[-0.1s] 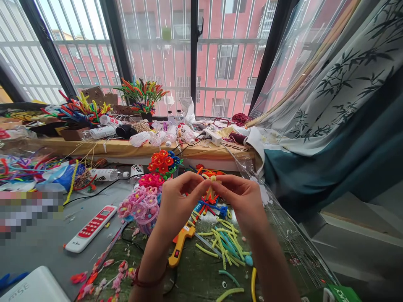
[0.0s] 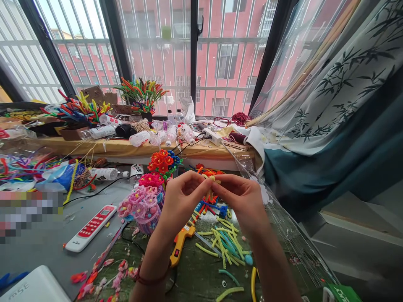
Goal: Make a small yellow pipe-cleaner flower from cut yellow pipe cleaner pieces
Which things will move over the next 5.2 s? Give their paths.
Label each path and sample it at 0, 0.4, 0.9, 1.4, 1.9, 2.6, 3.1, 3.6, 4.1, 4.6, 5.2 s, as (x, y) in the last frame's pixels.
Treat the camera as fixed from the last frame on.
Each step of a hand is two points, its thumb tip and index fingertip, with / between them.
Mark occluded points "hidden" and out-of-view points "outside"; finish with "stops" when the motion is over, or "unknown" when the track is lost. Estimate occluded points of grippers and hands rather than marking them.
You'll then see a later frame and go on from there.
yellow pipe-cleaner flower: (211, 180) (211, 181) (214, 184) (213, 183) (213, 185) (214, 185) (214, 185) (214, 191) stops
left hand: (213, 182)/(208, 190) (214, 180)/(209, 191) (216, 182)/(211, 191) (218, 183)/(214, 192) (219, 186)/(213, 193) (216, 188)/(212, 187) (214, 187)/(212, 188) (220, 193)/(216, 196) (216, 189)/(210, 199) (217, 189)/(210, 197) (220, 193)/(213, 198)
right hand: (210, 187)/(211, 181) (210, 189)/(212, 185) (209, 191)/(212, 189) (211, 190)/(214, 186) (211, 193)/(217, 190) (215, 189)/(219, 187) (213, 191)/(218, 188) (213, 198)/(218, 196) (208, 198)/(214, 195) (208, 198)/(218, 196) (210, 199)/(220, 202)

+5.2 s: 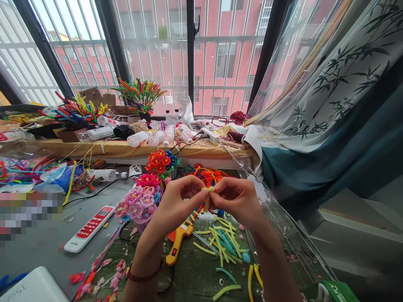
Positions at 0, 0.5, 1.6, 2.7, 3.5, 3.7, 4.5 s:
yellow pipe-cleaner flower: (209, 190) (209, 192) (210, 198) (200, 201) (195, 200) stops
left hand: (214, 192)/(207, 197) (214, 196)/(209, 199) (208, 201)/(206, 210) (208, 201)/(197, 211) (188, 199)/(184, 212) (189, 197)/(185, 210) (196, 202)/(188, 214)
right hand: (204, 199)/(214, 201) (202, 202)/(216, 200) (204, 210)/(216, 205) (202, 208)/(211, 218) (190, 207)/(204, 208) (191, 203)/(203, 208) (189, 209)/(196, 214)

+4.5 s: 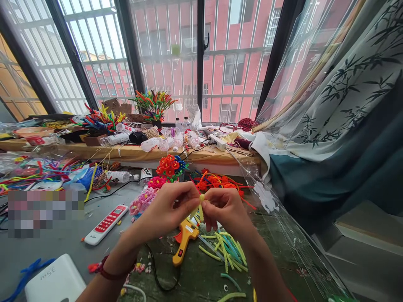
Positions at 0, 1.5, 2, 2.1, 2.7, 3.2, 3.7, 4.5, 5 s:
yellow pipe-cleaner flower: (201, 200) (210, 182) (212, 177) (212, 178) (214, 178) (213, 179) (211, 184) (208, 187) (207, 187)
left hand: (203, 202)/(195, 212) (201, 177)/(195, 180) (219, 186)/(217, 194) (216, 184)/(213, 189) (219, 185)/(216, 188) (210, 182)/(206, 181) (210, 186)/(211, 188) (210, 192)/(206, 199) (204, 192)/(205, 199)
right hand: (196, 208)/(202, 213) (211, 184)/(212, 191) (213, 180)/(214, 189) (213, 180)/(214, 189) (215, 180)/(216, 186) (214, 179)/(216, 189) (211, 184)/(213, 193) (209, 189)/(208, 197) (210, 188)/(209, 196)

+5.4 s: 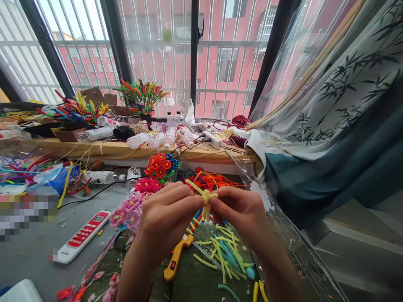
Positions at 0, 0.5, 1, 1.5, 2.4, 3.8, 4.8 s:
yellow pipe-cleaner flower: (207, 197) (207, 199) (212, 198) (209, 196) (213, 199) (213, 212) (207, 209)
left hand: (202, 201)/(208, 208) (197, 200)/(209, 207) (206, 198)/(205, 202) (210, 198)/(209, 204) (213, 201)/(211, 207) (209, 219)/(207, 225) (202, 212)/(201, 222)
right hand: (208, 202)/(209, 207) (207, 206)/(210, 211) (209, 203)/(211, 207) (209, 202)/(208, 204) (211, 206)/(209, 211) (215, 220)/(215, 226) (206, 219)/(206, 225)

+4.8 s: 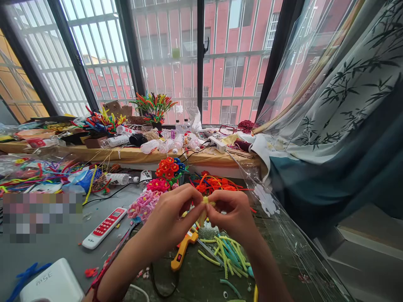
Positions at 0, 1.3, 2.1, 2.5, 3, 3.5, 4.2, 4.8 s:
left hand: (201, 204)/(201, 212) (202, 209)/(199, 218) (197, 206)/(198, 197) (205, 207)/(201, 202) (201, 209)/(203, 210) (202, 208)/(201, 215) (210, 204)/(208, 210) (203, 201)/(200, 208)
right hand: (205, 210)/(205, 215) (204, 214)/(199, 222) (203, 201)/(200, 211) (204, 200)/(204, 207) (200, 207)/(203, 208) (201, 208)/(206, 203) (205, 199)/(209, 199) (204, 203)/(207, 199)

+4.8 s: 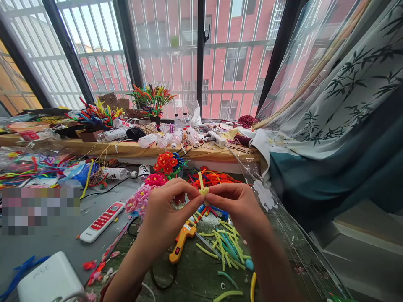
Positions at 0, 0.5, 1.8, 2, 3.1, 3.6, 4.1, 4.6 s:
yellow pipe-cleaner flower: (203, 192) (204, 193) (199, 189) (201, 190) (198, 192) (200, 199) (205, 212) (204, 209)
left hand: (202, 196)/(199, 203) (200, 196)/(197, 201) (199, 195)/(197, 197) (198, 197)/(200, 201) (197, 196)/(195, 201) (195, 210)/(197, 213) (194, 237)/(215, 237) (188, 216)/(189, 211)
right hand: (203, 198)/(206, 194) (201, 201)/(209, 198) (201, 197)/(212, 189) (203, 198)/(212, 189) (201, 200)/(208, 193) (200, 209)/(214, 186) (203, 225)/(212, 189) (202, 216)/(217, 186)

